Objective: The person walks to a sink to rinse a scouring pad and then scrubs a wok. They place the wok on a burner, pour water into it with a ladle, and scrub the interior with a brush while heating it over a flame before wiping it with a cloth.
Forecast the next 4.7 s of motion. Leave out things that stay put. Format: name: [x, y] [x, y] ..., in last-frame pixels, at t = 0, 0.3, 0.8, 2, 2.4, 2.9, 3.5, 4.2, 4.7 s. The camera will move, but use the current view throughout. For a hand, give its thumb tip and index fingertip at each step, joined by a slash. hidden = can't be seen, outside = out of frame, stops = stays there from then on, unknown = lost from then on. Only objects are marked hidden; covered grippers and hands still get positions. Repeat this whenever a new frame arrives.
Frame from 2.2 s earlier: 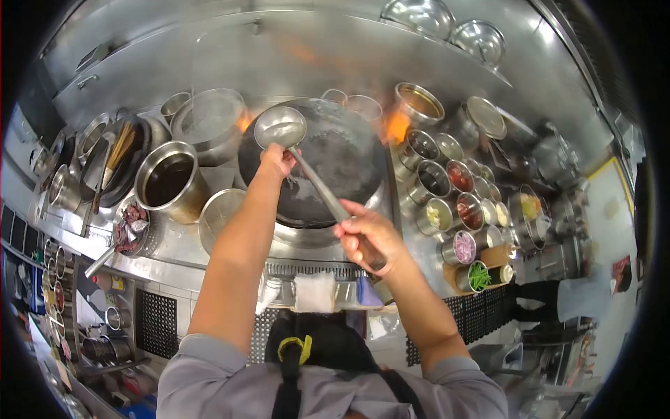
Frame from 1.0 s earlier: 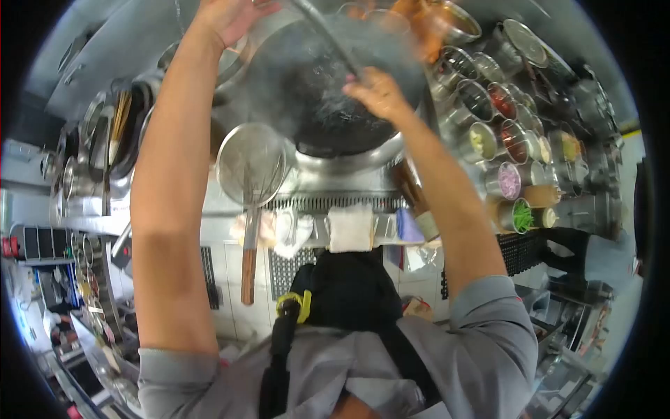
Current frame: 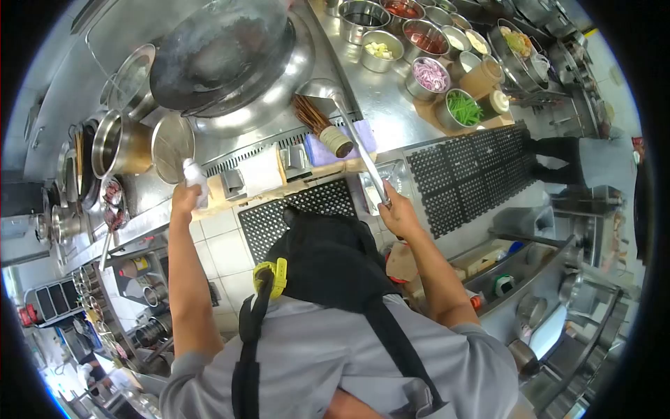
long steel ladle with wooden grip: [356, 141] [354, 133] [348, 127] stops
bamboo wok brush: [322, 128] [322, 128] [327, 99] [176, 78] [212, 74] [189, 32] [215, 46] [227, 67] [212, 77]
white cloth: [196, 180] [148, 207] [151, 198] [180, 111] [177, 114] [187, 118] stops
left hand: [199, 188]/[191, 176] [138, 221]/[149, 188] [143, 204]/[164, 182] [195, 103]/[201, 102] [193, 102]/[196, 103] [204, 107]/[205, 110] [201, 104]/[207, 112] [192, 105]/[194, 120] [198, 104]/[200, 116]
right hand: [381, 208]/[384, 184] [363, 170]/[374, 151] [332, 95]/[328, 90] [177, 75]/[181, 65] [198, 70]/[204, 65] [176, 49]/[186, 36] [205, 60]/[206, 46] [215, 77]/[210, 64] [194, 91]/[194, 76]

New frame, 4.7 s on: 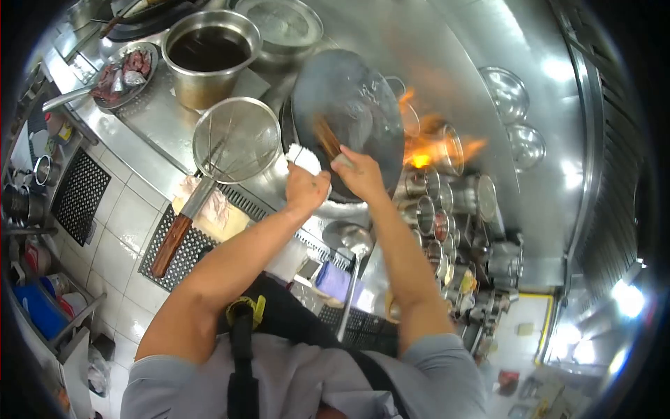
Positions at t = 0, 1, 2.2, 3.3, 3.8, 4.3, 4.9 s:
large black wok: [348, 126] [360, 133] [327, 115] [347, 115] [358, 152] [324, 118] [350, 133]
bamboo wok brush: [330, 142] [386, 102] [360, 208] [382, 194] [365, 219] [367, 262] [342, 264]
white cloth: [304, 161] [312, 169] [249, 88] [314, 54] [279, 143] [263, 99] [312, 202]
left hand: [323, 174]/[303, 171] [334, 178]/[331, 177] [258, 108]/[259, 105] [311, 78]/[308, 68] [266, 168]/[292, 116] [274, 118]/[270, 113] [322, 189]/[322, 193]
right hand: [338, 166]/[345, 150] [379, 115]/[382, 116] [339, 236]/[356, 232] [377, 216]/[385, 216] [367, 237]/[371, 234] [385, 289]/[379, 279] [342, 320]/[353, 313]

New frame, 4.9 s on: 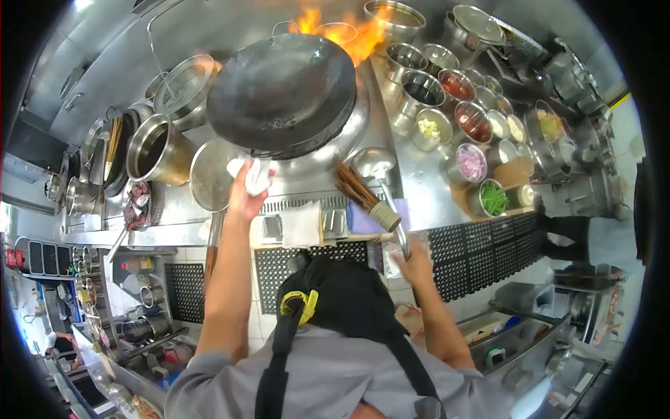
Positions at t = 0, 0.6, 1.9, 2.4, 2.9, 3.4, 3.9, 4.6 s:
long steel ladle with wooden grip: [389, 201] [234, 63] [313, 167] [400, 213] [398, 220] stops
bamboo wok brush: [366, 197] [366, 197] [366, 197] [366, 197] [366, 197] [362, 190] [318, 158] [255, 74]
white cloth: [252, 174] [210, 220] [248, 252] [271, 230] [249, 224] [222, 208] [221, 202] [251, 155]
left hand: [246, 160]/[258, 161] [217, 218]/[218, 216] [247, 243]/[254, 231] [267, 219]/[277, 213] [237, 214]/[252, 209] [218, 200]/[234, 197] [220, 193]/[229, 196] [258, 143]/[257, 149]
right hand: [395, 254]/[408, 239] [262, 128]/[265, 88] [347, 238]/[346, 189] [410, 270]/[418, 248] [452, 295]/[456, 297] [376, 225]/[382, 207] [345, 177]/[324, 170] [264, 93]/[268, 67]

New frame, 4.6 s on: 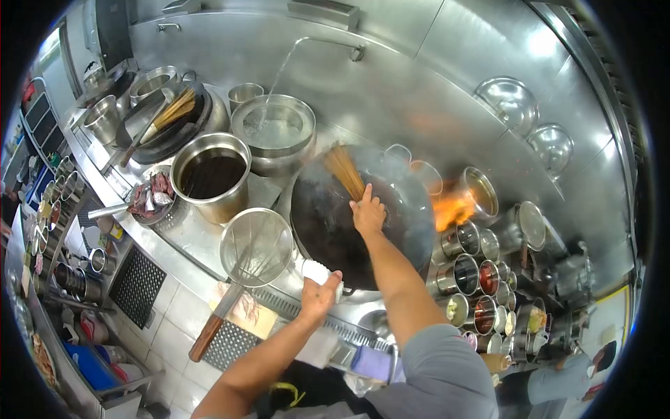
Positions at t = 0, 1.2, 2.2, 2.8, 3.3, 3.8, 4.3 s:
large black wok: [361, 218] [365, 216] [351, 212] [349, 217] [404, 273] [356, 218] [362, 218]
bamboo wok brush: [348, 175] [323, 236] [352, 275] [435, 291] [403, 307] [534, 136] [443, 169]
white cloth: [319, 274] [313, 270] [283, 242] [277, 228] [307, 352] [301, 268] [319, 276]
left hand: [336, 273]/[326, 271] [332, 277]/[326, 264] [296, 259]/[286, 242] [285, 254]/[268, 230] [296, 361]/[293, 328] [322, 279]/[316, 263] [345, 277]/[332, 272]
right hand: [351, 208]/[370, 186] [339, 272]/[340, 249] [369, 306]/[372, 285] [433, 321]/[444, 308] [407, 304]/[411, 300] [516, 160]/[528, 159] [423, 202]/[425, 199]

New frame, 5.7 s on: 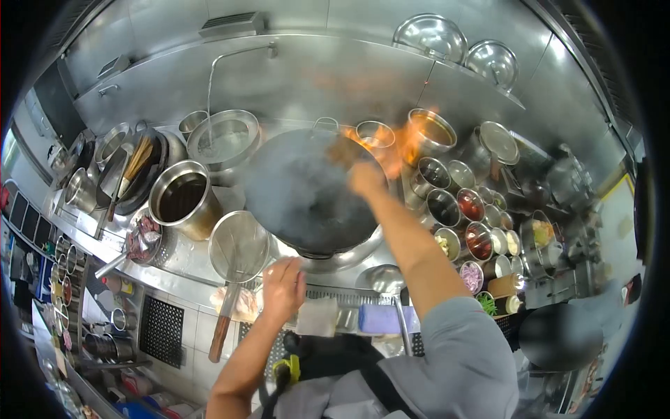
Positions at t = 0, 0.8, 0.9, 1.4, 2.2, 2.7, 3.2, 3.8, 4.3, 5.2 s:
long steel ladle with wooden grip: [401, 319] [401, 319] [401, 319] [405, 327] [430, 288] [410, 168] [406, 150] [409, 277] [407, 313] [391, 308]
large black wok: [314, 192] [320, 193] [320, 190] [320, 190] [320, 190] [320, 188] [319, 188] [321, 191] [321, 187] [323, 182]
bamboo wok brush: [345, 155] [385, 291] [391, 288] [363, 298] [380, 288] stops
left hand: [302, 275]/[298, 260] [333, 263]/[330, 261] [343, 278]/[343, 267] [367, 329]/[354, 315] [384, 297]/[375, 281] [337, 264]/[337, 260] [336, 260]/[334, 259] [337, 259]/[333, 261] [338, 263]/[336, 261] [331, 260]/[324, 261]
right hand: [355, 177]/[359, 176] [396, 314]/[398, 305] [395, 317]/[402, 305] [402, 368]/[409, 361] [415, 342]/[427, 321] [397, 205]/[412, 181] [396, 183]/[407, 164] [397, 337]/[405, 320] [395, 361]/[406, 347] [371, 351]/[375, 341]

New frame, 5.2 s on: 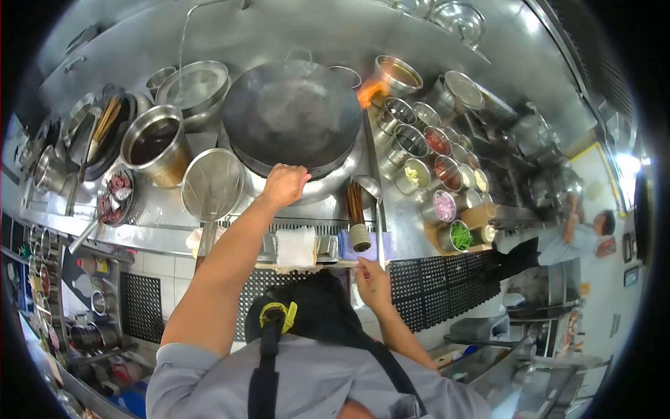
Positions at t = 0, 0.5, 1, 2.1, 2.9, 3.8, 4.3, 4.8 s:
large black wok: [293, 117] [286, 116] [287, 120] [274, 130] [276, 126] [287, 115] [293, 123] [291, 118]
left hand: [309, 178]/[301, 180] [312, 178]/[304, 181] [310, 178]/[303, 180] [297, 187]/[298, 180] [304, 183]/[304, 185] [280, 177]/[278, 176] [292, 177]/[294, 172] [291, 177]/[293, 173]
right hand: [358, 271]/[360, 262] [341, 256]/[342, 247] [331, 262]/[330, 253] [316, 275]/[321, 269] [316, 279]/[319, 274] [327, 280]/[328, 275] [314, 263]/[314, 259] [334, 253]/[336, 250]

